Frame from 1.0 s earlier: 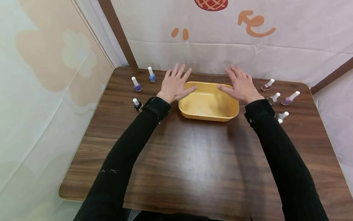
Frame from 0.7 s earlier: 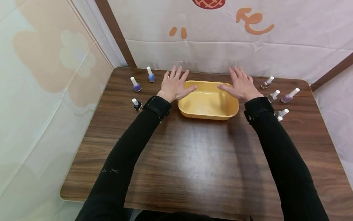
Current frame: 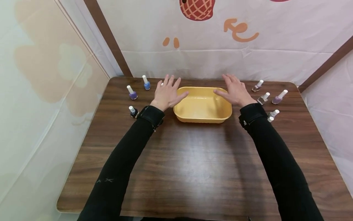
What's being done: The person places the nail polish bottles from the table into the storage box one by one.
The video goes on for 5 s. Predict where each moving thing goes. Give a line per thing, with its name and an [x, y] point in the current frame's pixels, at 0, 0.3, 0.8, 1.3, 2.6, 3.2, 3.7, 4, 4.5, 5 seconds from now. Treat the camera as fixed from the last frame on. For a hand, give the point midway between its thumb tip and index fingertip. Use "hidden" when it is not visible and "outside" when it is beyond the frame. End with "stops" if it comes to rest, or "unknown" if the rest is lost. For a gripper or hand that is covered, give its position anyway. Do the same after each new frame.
yellow plastic storage box: [202, 105] [202, 105] [202, 105] [202, 107] [203, 119] stops
left hand: [177, 85] [172, 85] [168, 99] [167, 105] [168, 118] [168, 121] stops
right hand: [212, 83] [217, 83] [226, 100] [222, 106] [225, 120] [236, 119] [264, 121] [259, 121] stops

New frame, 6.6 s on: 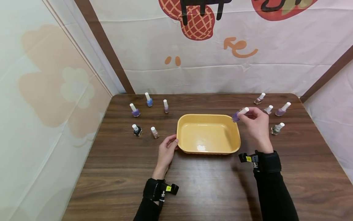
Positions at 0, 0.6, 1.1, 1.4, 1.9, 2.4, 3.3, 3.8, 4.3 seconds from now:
purple nail polish bottle: [240, 114] [217, 116] [202, 117] [197, 117] [191, 119] [187, 121] [185, 123] stops
right hand: [232, 112] [210, 114] [195, 116] [190, 116] [182, 117] [180, 120] [177, 122] stops

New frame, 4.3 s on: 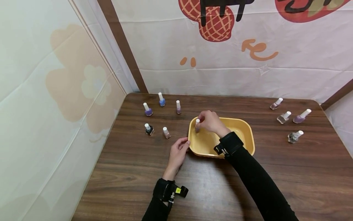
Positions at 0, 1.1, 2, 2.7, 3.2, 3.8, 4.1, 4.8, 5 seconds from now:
right hand: [190, 124] [205, 114] [253, 103] [289, 115] [297, 122] [289, 130] [287, 132] stops

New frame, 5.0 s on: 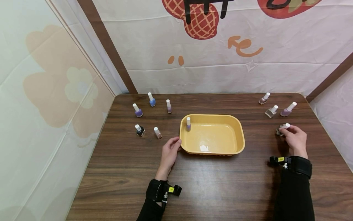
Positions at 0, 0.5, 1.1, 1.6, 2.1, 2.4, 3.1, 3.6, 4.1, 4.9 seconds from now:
gray glitter nail polish bottle: [282, 129] [282, 129] [282, 129] [281, 127] [277, 122] [274, 119] [262, 115] [250, 113] [237, 112] [215, 115]
right hand: [273, 127] [273, 128] [273, 127] [273, 124] [269, 120] [266, 117] [254, 114] [243, 111] [230, 112] [209, 115]

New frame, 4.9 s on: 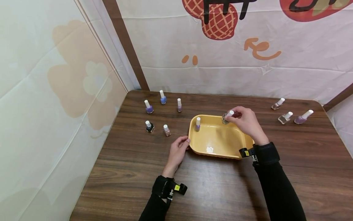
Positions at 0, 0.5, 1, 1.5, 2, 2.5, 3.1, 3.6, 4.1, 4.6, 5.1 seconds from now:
gray glitter nail polish bottle: [228, 117] [218, 117] [212, 118] [209, 121] [208, 124] stops
right hand: [220, 116] [211, 117] [205, 118] [200, 121] [200, 123] [201, 124] [201, 125] [201, 126] [200, 125] [200, 122] [204, 115]

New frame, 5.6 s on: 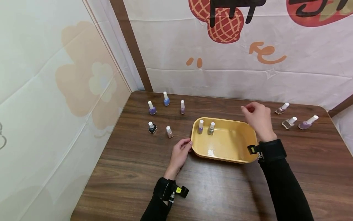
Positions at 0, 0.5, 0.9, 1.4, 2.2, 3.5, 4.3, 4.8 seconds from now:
right hand: [236, 108] [264, 111] [286, 113] [290, 118] [285, 119] stops

